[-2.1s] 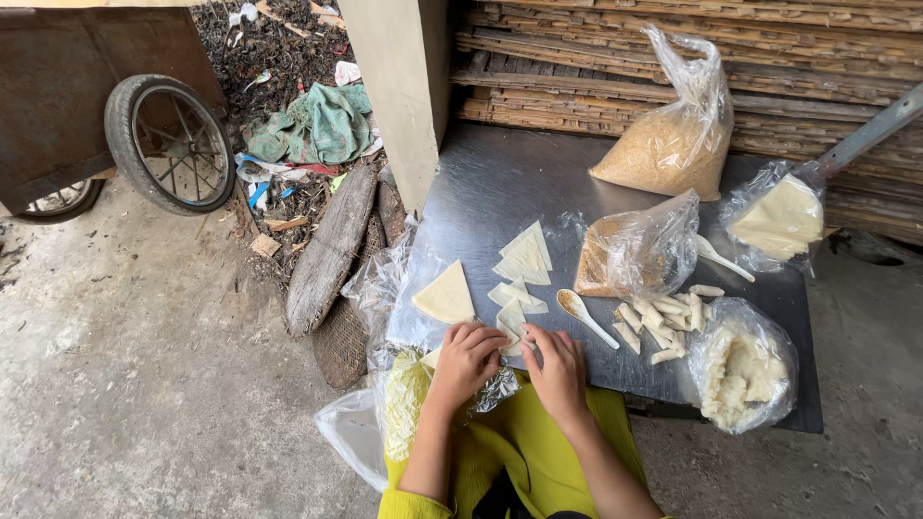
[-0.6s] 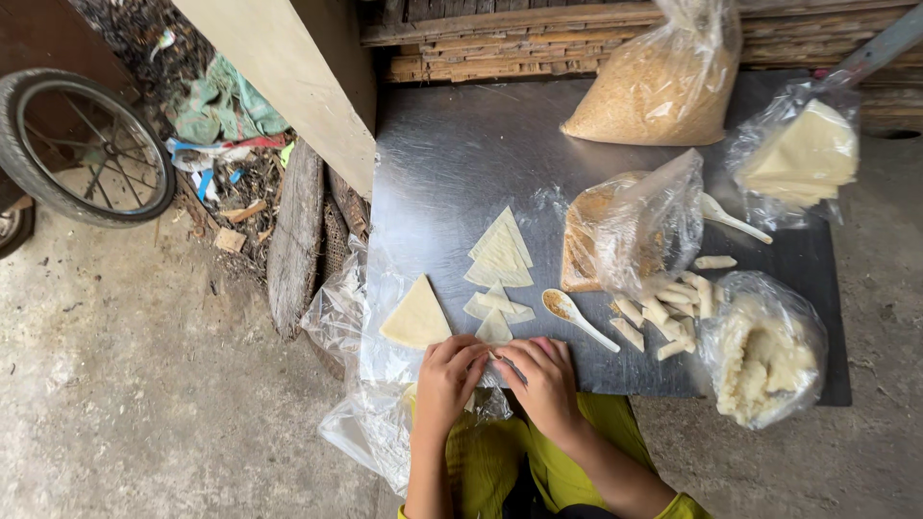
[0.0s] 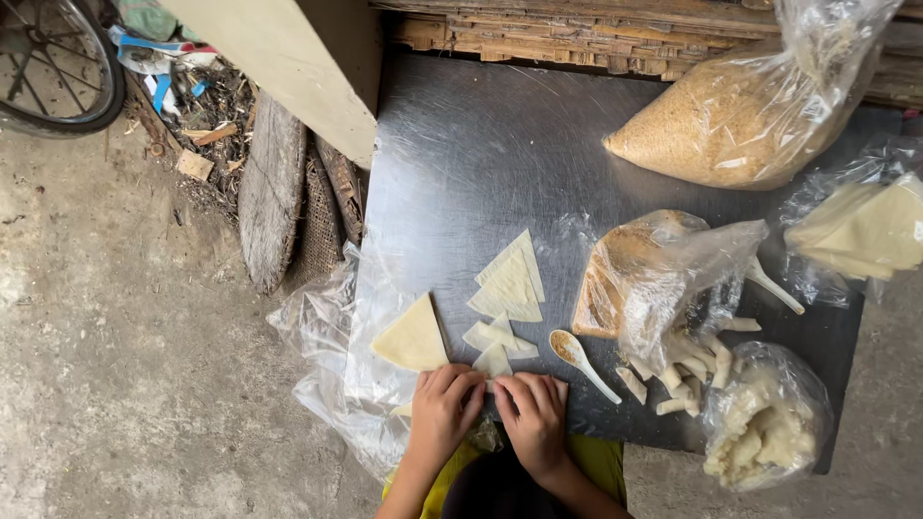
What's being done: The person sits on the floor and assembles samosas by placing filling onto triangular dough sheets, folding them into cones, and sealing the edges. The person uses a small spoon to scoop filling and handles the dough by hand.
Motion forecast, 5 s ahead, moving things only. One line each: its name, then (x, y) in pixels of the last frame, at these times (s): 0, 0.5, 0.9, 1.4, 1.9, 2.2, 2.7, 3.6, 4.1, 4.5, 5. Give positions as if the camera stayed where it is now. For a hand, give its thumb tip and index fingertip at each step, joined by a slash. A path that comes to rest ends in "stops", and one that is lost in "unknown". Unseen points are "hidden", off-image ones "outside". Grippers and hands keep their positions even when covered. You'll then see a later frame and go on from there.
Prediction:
triangular dough sheet: (492, 368) (484, 317) (490, 320) (499, 325) (501, 324) (501, 321) (499, 329) (502, 328) (505, 331) (503, 332) (502, 322)
left hand: (481, 388)/(480, 378) (479, 341)/(478, 331) (487, 351)/(488, 335) (496, 350)/(497, 340) (497, 347)/(499, 335) (499, 340)/(499, 330) (498, 350)/(496, 343) (494, 340)/(493, 333) (498, 345)/(498, 334) (496, 339)/(497, 327) (503, 339)/(505, 316)
right hand: (497, 385)/(502, 376) (491, 333)/(494, 330) (495, 349)/(496, 333) (506, 346)/(507, 338) (506, 344)/(507, 333) (507, 340)/(506, 329) (505, 348)/(506, 337) (503, 344)/(503, 333) (509, 344)/(511, 332) (507, 341)/(510, 328) (516, 336)/(519, 314)

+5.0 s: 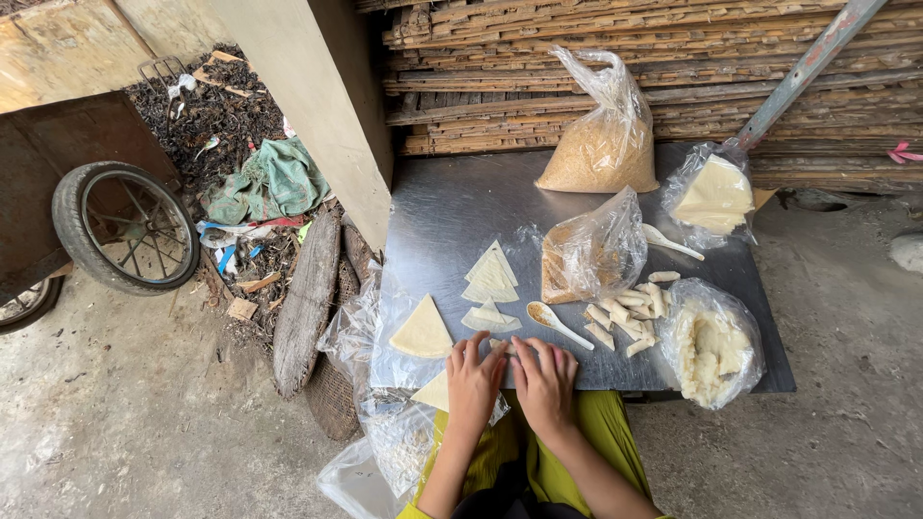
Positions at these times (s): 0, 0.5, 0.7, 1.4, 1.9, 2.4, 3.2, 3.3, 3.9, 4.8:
white plastic soup spoon: (555, 323) (555, 323) (555, 323) (554, 323) (647, 269) (598, 264) (659, 258) (651, 268) (535, 357) (536, 362)
triangular dough sheet: (500, 346) (513, 343) (569, 328) (601, 315) hidden hidden hidden hidden hidden hidden
triangular dough sheet: (489, 317) (489, 317) (489, 317) (499, 320) (497, 319) (505, 325) (520, 323) (527, 333) (518, 353) (522, 354)
left hand: (502, 362)/(503, 340) (510, 359)/(512, 329) (492, 356)/(490, 332) (484, 329)/(485, 313) (484, 329)/(482, 325) (496, 330)/(493, 327) (503, 335)/(500, 330) (510, 346)/(507, 340) (512, 381)/(511, 371) (510, 381)/(507, 375)
right hand: (514, 360)/(517, 338) (522, 353)/(526, 343) (577, 330)/(581, 324) (570, 337)/(578, 330) (675, 282)/(673, 274) (604, 269)/(597, 267) (697, 266)/(694, 262) (684, 277)/(680, 274) (565, 355)/(562, 350) (566, 366)/(566, 359)

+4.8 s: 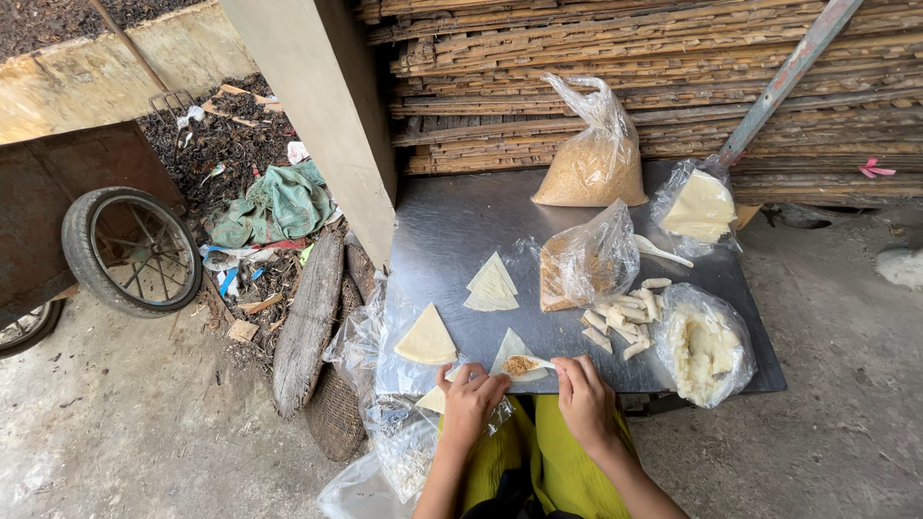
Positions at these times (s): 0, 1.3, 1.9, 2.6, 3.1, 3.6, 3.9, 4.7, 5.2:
white plastic soup spoon: (531, 363) (564, 343) stops
left hand: (506, 384)/(503, 378) (507, 387)/(513, 373) (509, 389)/(512, 376) (500, 359)/(499, 355) (507, 376)/(504, 363) (505, 362)/(504, 354) (504, 359)/(505, 354) (505, 367)/(504, 362) (506, 370)/(506, 365)
right hand: (559, 367)/(559, 361) (570, 359)/(587, 332) (525, 380)/(526, 363) (513, 358)/(517, 356) (515, 360)/(516, 355) (515, 356)/(514, 353) (512, 363)/(513, 352) (517, 369)/(514, 351) (517, 369)/(516, 359)

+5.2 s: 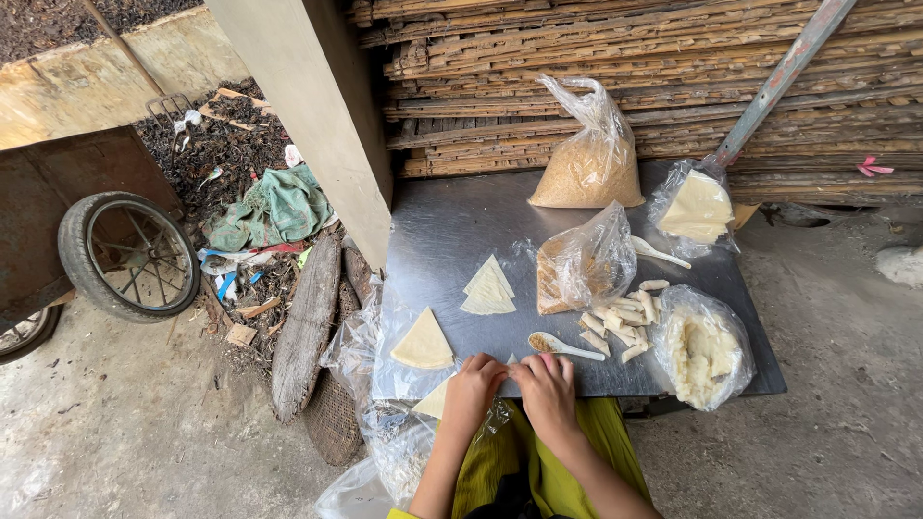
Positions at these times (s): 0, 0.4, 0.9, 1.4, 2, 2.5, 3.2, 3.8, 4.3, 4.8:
white plastic soup spoon: (561, 346) (561, 346) (561, 346) (561, 346) (557, 350) (626, 278) (590, 277) (588, 313) (511, 364) (507, 364)
triangular dough sheet: (509, 365) (505, 362) (511, 351) (574, 322) hidden hidden hidden hidden hidden hidden
triangular dough sheet: (487, 298) (487, 298) (487, 298) (487, 298) (492, 299) (508, 342) (501, 359) stops
left hand: (503, 375)/(504, 370) (505, 372)/(504, 363) (504, 367)/(503, 343) (500, 352)/(495, 327) (482, 307)/(479, 301) (500, 362)/(499, 349) (485, 382)/(484, 374) stops
right hand: (514, 374)/(513, 364) (520, 372)/(514, 357) (524, 366)/(522, 341) (576, 331)/(581, 322) (573, 357)/(581, 351) (651, 292)/(648, 290) (600, 279)/(594, 277) (609, 322)/(600, 316) (537, 373)/(530, 360) (537, 381)/(524, 362)

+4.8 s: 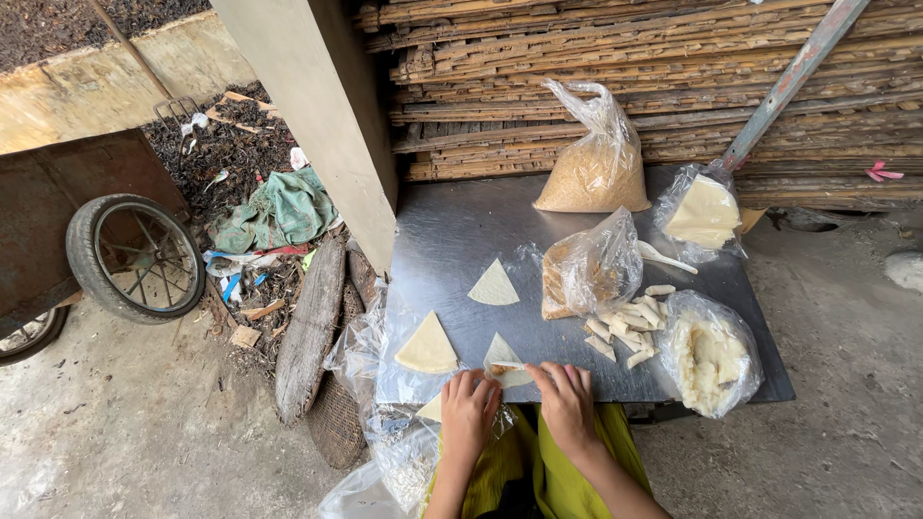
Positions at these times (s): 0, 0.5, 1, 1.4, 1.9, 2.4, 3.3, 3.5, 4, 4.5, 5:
white plastic soup spoon: (513, 366) (520, 360) (574, 351) stops
triangular dough sheet: (503, 360) (505, 363) (509, 363) (504, 360) (500, 354) (501, 353) (503, 350) (502, 348) (501, 347) (504, 344) (508, 335)
left hand: (497, 389)/(492, 383) (500, 391)/(498, 380) (502, 393)/(504, 377) (500, 392)/(501, 378) (494, 374)/(494, 368) (492, 364)/(494, 360) (492, 363)/(495, 355) (496, 359)/(495, 353) (495, 355)/(493, 345) (497, 355)/(498, 344) (501, 344)/(505, 321)
right hand: (543, 384)/(530, 364) (543, 373)/(541, 360) (531, 383)/(542, 368) (517, 384)/(517, 362) (504, 368)/(505, 363) (503, 373)/(503, 365) (509, 365)/(505, 358) (506, 363)/(503, 348) (508, 358)/(506, 352) (513, 351)/(508, 344) (529, 351)/(523, 332)

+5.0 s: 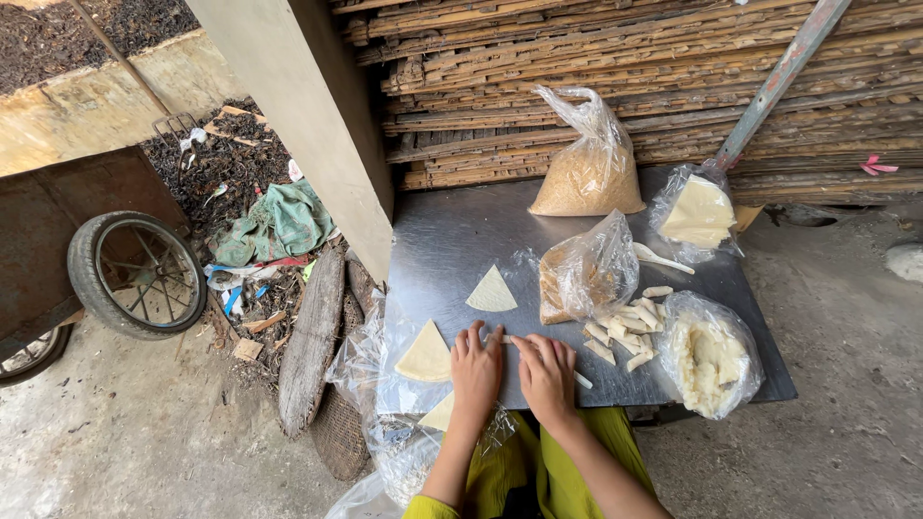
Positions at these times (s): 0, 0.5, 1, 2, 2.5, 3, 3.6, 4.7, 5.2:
white plastic soup spoon: (578, 376) (578, 376) (578, 376) (614, 258) (596, 276) (586, 284) (623, 254) (541, 371) (566, 350)
triangular dough sheet: (500, 339) (547, 333) (625, 326) hidden hidden hidden hidden hidden hidden
triangular dough sheet: (492, 291) (492, 291) (489, 288) (486, 286) (530, 360) (531, 370) stops
left hand: (495, 348)/(498, 325) (507, 354)/(502, 327) (481, 308)/(481, 299) (488, 307)/(487, 300) (510, 394)/(519, 371) (521, 392)/(521, 386) (519, 393)/(517, 384) (522, 397)/(519, 388) (525, 399)/(529, 381)
right hand: (522, 354)/(516, 335) (546, 341)/(548, 330) (615, 333)/(620, 322) (637, 285)/(623, 266) (612, 296)/(587, 282) (595, 291)/(573, 278) (656, 265)/(638, 260) (582, 385)/(567, 367) (582, 374)/(595, 357)

